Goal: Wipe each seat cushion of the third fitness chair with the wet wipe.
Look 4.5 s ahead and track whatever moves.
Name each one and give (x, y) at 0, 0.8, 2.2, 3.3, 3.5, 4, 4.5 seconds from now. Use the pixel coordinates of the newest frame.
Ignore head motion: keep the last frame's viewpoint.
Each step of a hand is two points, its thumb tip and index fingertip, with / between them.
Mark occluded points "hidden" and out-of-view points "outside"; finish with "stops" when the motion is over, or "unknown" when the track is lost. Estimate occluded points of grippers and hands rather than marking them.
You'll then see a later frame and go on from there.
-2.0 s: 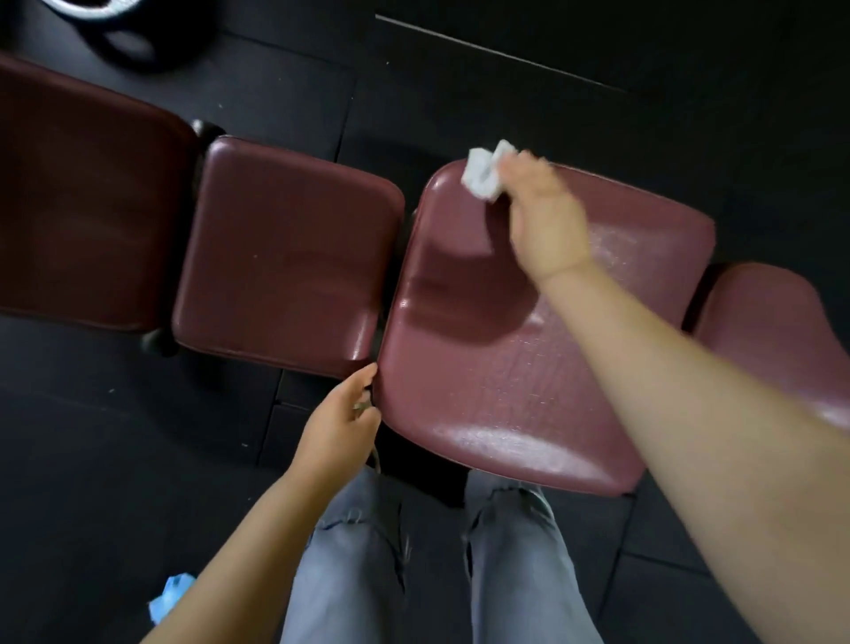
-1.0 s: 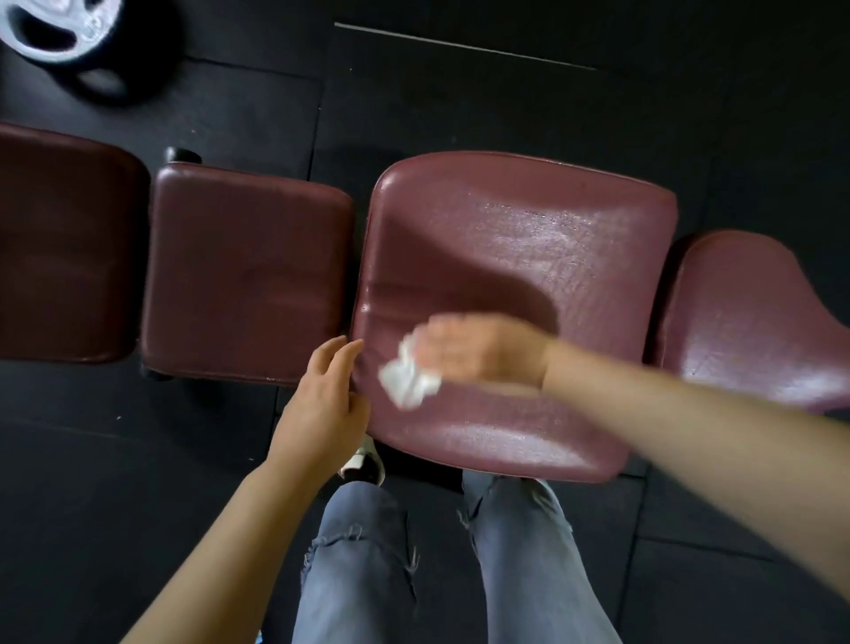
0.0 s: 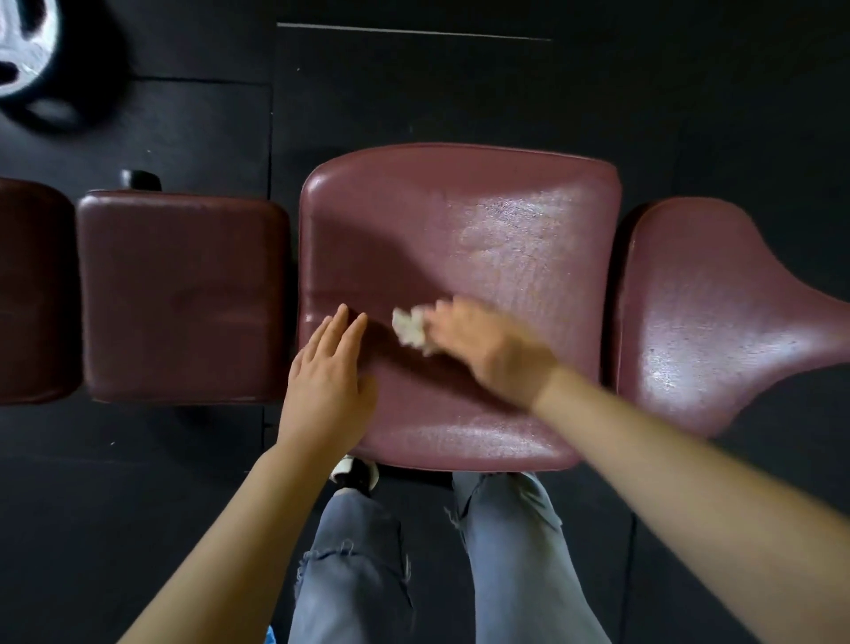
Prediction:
white wet wipe: (413, 328) (437, 396) (474, 405) (477, 392) (536, 192) (495, 426) (550, 328)
left hand: (354, 376)/(357, 310) (363, 374)/(369, 310) (401, 366)/(407, 305) (402, 370)/(410, 301) (400, 364)/(408, 300) (412, 372)/(413, 307) (440, 376)/(456, 313)
right hand: (457, 329)/(428, 311) (451, 371)/(446, 377) (483, 372)/(477, 381) (505, 399)/(487, 397) (565, 218)/(559, 207) (519, 451)/(518, 457) (554, 363)/(558, 349)

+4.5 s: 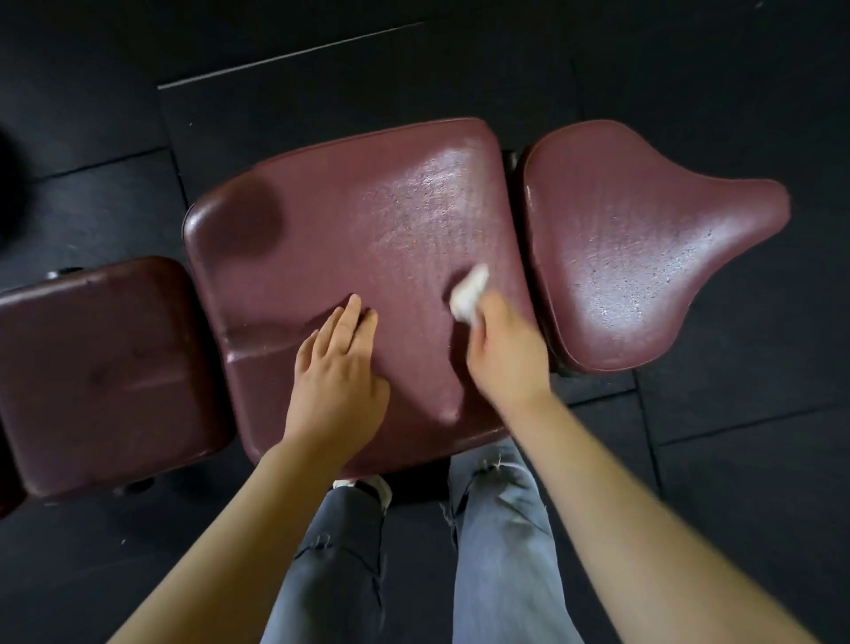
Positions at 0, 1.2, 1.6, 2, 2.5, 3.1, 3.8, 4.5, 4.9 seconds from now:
white wet wipe: (469, 295) (466, 78) (521, 221) (559, 358) (595, 382) hidden hidden hidden outside
left hand: (369, 375)/(368, 308) (387, 354)/(402, 283) (388, 357)/(398, 286) (385, 350)/(398, 289) (389, 401)/(419, 327) unknown
right hand: (484, 327)/(483, 313) (478, 110)/(485, 96) (521, 246)/(529, 227) (560, 388)/(563, 372) (599, 413)/(592, 407) unknown

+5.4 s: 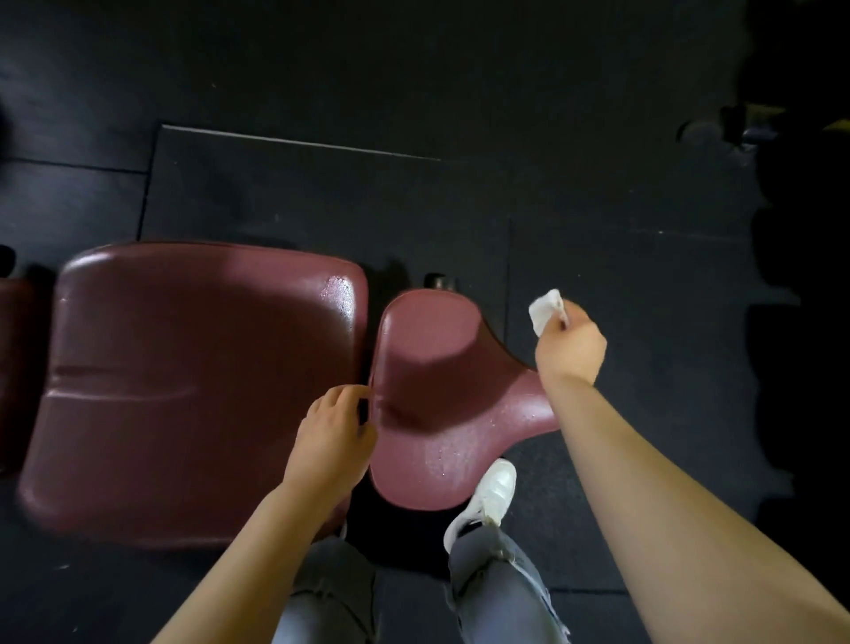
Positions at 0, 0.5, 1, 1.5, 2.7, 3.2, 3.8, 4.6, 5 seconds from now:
white wet wipe: (547, 312) (406, 305) (380, 353) (362, 359) (541, 433) (429, 404) (413, 412) (476, 457) (435, 479)
left hand: (367, 418)/(368, 386) (336, 417)/(343, 383) (338, 430)/(345, 395) (348, 431)/(349, 382) (338, 451)/(345, 401) (338, 446)/(344, 399) (339, 453)/(353, 404) stops
right hand: (561, 310)/(553, 302) (413, 326)/(399, 320) (383, 373)/(368, 368) (358, 379)/(344, 374) (538, 451)/(551, 424) (430, 424)/(413, 410) (413, 439)/(395, 422) (460, 493)/(429, 478) (455, 518)/(433, 502)

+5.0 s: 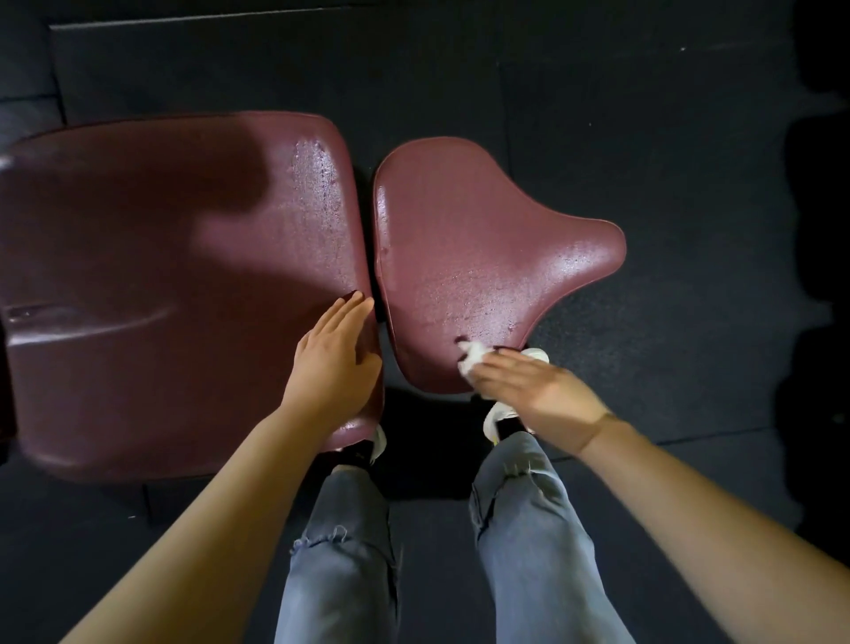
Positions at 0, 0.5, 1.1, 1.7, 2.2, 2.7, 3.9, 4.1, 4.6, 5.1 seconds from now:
white wet wipe: (474, 357) (449, 319) (412, 368) (429, 371) (366, 251) (398, 148) (470, 183) (460, 332) (509, 217) (555, 243)
left hand: (364, 351)/(368, 292) (352, 343)/(356, 288) (350, 343)/(353, 292) (349, 347)/(354, 292) (362, 348)/(364, 296) (364, 341)/(364, 291) (389, 312)/(390, 258) (404, 316)/(409, 263) (450, 322)/(456, 271) (456, 322)/(460, 268)
right hand: (503, 391)/(475, 381) (472, 325)/(441, 319) (433, 390)/(450, 392) (427, 355)/(429, 360) (399, 272)/(373, 271) (444, 165)/(428, 155) (488, 148)/(474, 151) (506, 332)/(491, 338) (557, 219)/(535, 218) (591, 214)/(569, 223)

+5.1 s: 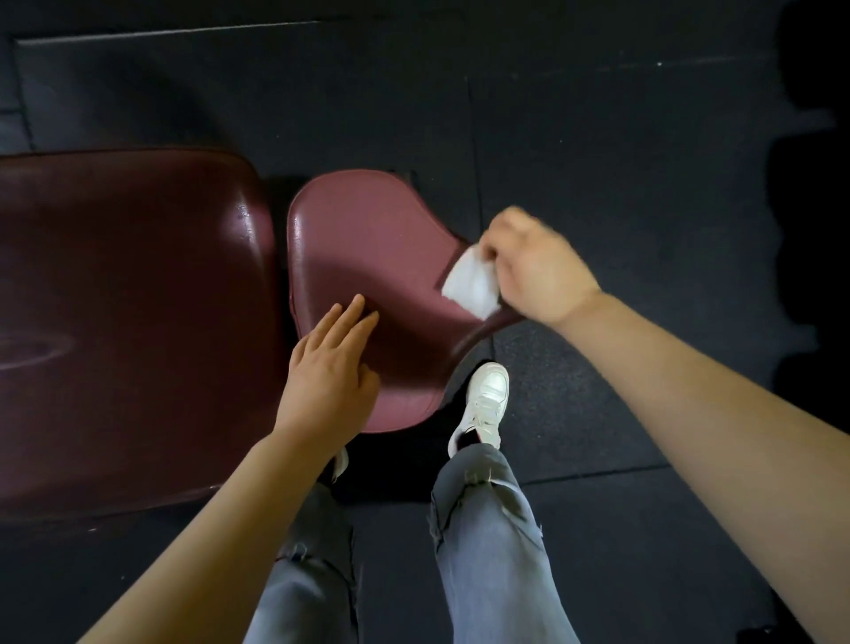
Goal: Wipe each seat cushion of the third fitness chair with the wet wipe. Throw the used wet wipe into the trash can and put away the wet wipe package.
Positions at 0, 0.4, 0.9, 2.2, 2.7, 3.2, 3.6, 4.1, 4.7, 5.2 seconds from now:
white wet wipe: (471, 283) (487, 326) (541, 314) (402, 476) hidden hidden hidden hidden hidden outside
left hand: (363, 365)/(373, 307) (370, 367)/(374, 309) (370, 364)/(374, 308) (89, 500)/(166, 392) unknown
right hand: (506, 256)/(488, 262) (534, 334)/(515, 337) (552, 321)/(548, 302) (440, 479)/(412, 453) unknown

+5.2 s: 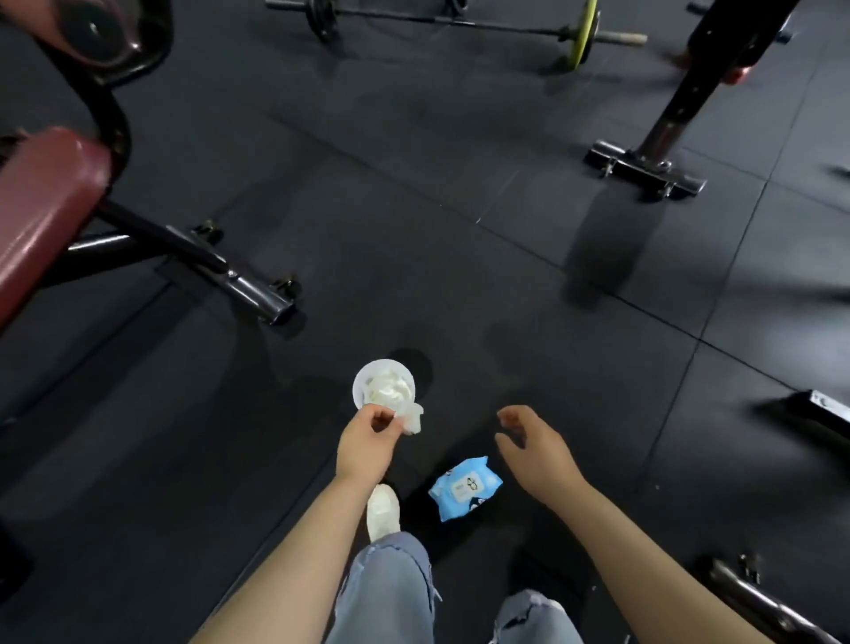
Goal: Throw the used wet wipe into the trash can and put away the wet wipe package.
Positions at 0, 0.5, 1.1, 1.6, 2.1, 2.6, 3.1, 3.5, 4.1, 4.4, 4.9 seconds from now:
blue wet wipe package: (465, 489) (465, 489) (465, 489) (464, 489) (465, 488) (476, 475) (535, 492) (563, 617) outside outside outside
white plastic trash bucket: (384, 389) (384, 389) (384, 389) (384, 389) (383, 391) (404, 410) (460, 369) (509, 399) outside outside hidden
left hand: (401, 418)/(397, 422) (349, 396)/(339, 380) (389, 430)/(385, 413) (390, 427)/(393, 411) (388, 420)/(395, 416) (397, 419)/(403, 421) (445, 394)/(453, 400) (473, 429)/(481, 442) outside outside unknown
right hand: (499, 435)/(499, 414) (443, 420)/(444, 407) (457, 461)/(459, 452) (456, 479)/(478, 475) (456, 474)/(479, 474) (474, 458)/(497, 450) (532, 486)/(565, 472) (566, 616)/(618, 623) outside unknown

